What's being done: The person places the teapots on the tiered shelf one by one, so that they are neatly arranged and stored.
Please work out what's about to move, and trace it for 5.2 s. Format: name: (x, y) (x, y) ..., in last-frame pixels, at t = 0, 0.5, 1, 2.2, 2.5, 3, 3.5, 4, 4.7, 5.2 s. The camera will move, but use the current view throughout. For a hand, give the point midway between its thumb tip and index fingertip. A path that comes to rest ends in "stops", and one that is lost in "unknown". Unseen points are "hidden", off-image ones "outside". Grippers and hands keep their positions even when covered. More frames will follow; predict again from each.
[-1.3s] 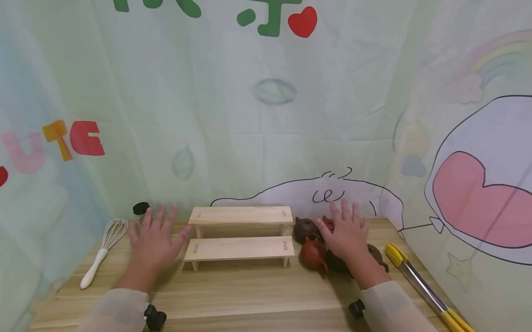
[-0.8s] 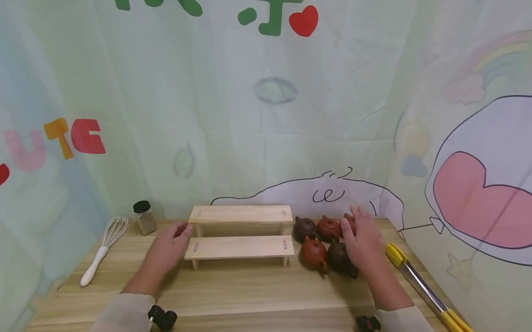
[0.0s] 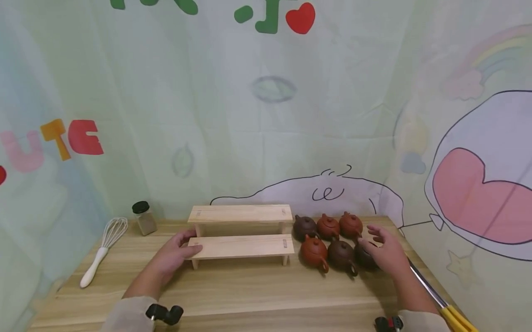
dark brown clay teapot: (364, 255) (367, 254) (367, 253) (323, 239) (283, 238) (235, 211) (216, 207) stops
right hand: (351, 231) (355, 245) (354, 248) (308, 235) (270, 233) (222, 209) (205, 202) (204, 202) (236, 216) (287, 232)

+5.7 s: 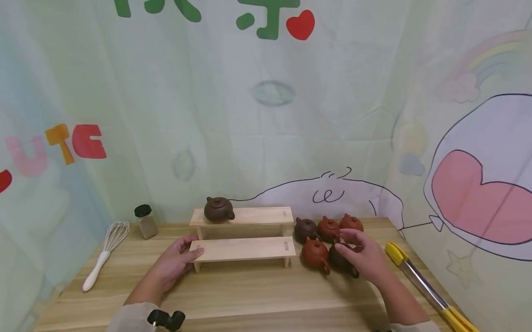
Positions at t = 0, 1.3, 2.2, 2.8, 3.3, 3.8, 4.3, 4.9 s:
dark purple-brown clay teapot: (340, 257) (342, 255) (334, 243) (285, 235) (259, 208) (250, 206) stops
right hand: (326, 236) (328, 252) (321, 239) (273, 231) (247, 205) (238, 202) (238, 201) (244, 202)

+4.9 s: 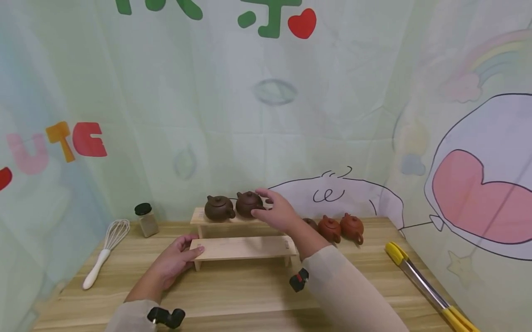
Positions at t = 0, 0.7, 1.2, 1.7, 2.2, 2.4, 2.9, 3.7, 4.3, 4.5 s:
red clay teapot: (313, 254) (313, 254) (313, 254) (315, 252) (315, 252) (315, 252) (315, 252) (303, 226) (284, 208) (281, 206)
right hand: (244, 201) (295, 231) (307, 238) (305, 248) (305, 249) (304, 249) (305, 248) (293, 222) (272, 203) (270, 201)

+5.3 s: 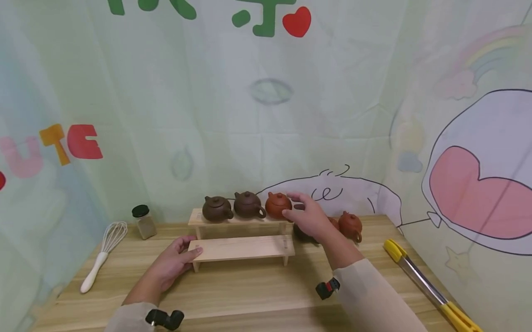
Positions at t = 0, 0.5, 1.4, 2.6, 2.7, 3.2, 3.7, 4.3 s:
red clay teapot: (350, 226) (350, 226) (349, 226) (354, 223) (352, 224) (326, 239) (281, 253) (237, 247)
right hand: (274, 203) (303, 222) (342, 219) (343, 219) (340, 220) (314, 235) (270, 249) (226, 242)

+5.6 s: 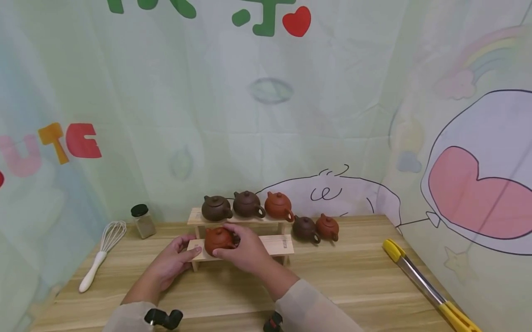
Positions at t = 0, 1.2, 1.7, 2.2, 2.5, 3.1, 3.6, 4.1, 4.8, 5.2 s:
red clay teapot: (327, 227) (327, 227) (327, 227) (327, 226) (328, 226) (334, 228) (315, 238) (292, 245) (263, 242) (255, 241)
right hand: (210, 236) (314, 231) (320, 222) (315, 220) (317, 221) (322, 222) (303, 232) (280, 239) (251, 236) (244, 235)

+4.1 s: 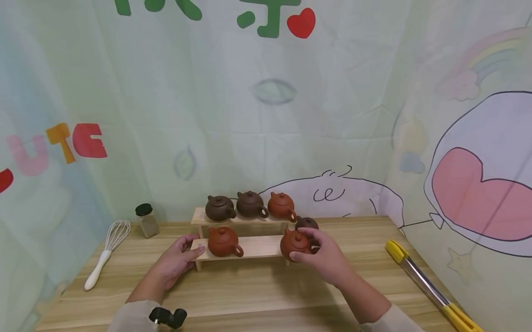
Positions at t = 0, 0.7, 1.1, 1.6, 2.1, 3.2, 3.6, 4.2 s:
red clay teapot: (295, 245) (265, 242) (258, 241) stops
right hand: (283, 239) (254, 236) (247, 235) (250, 235) (285, 237) (297, 223) (296, 224) (299, 227)

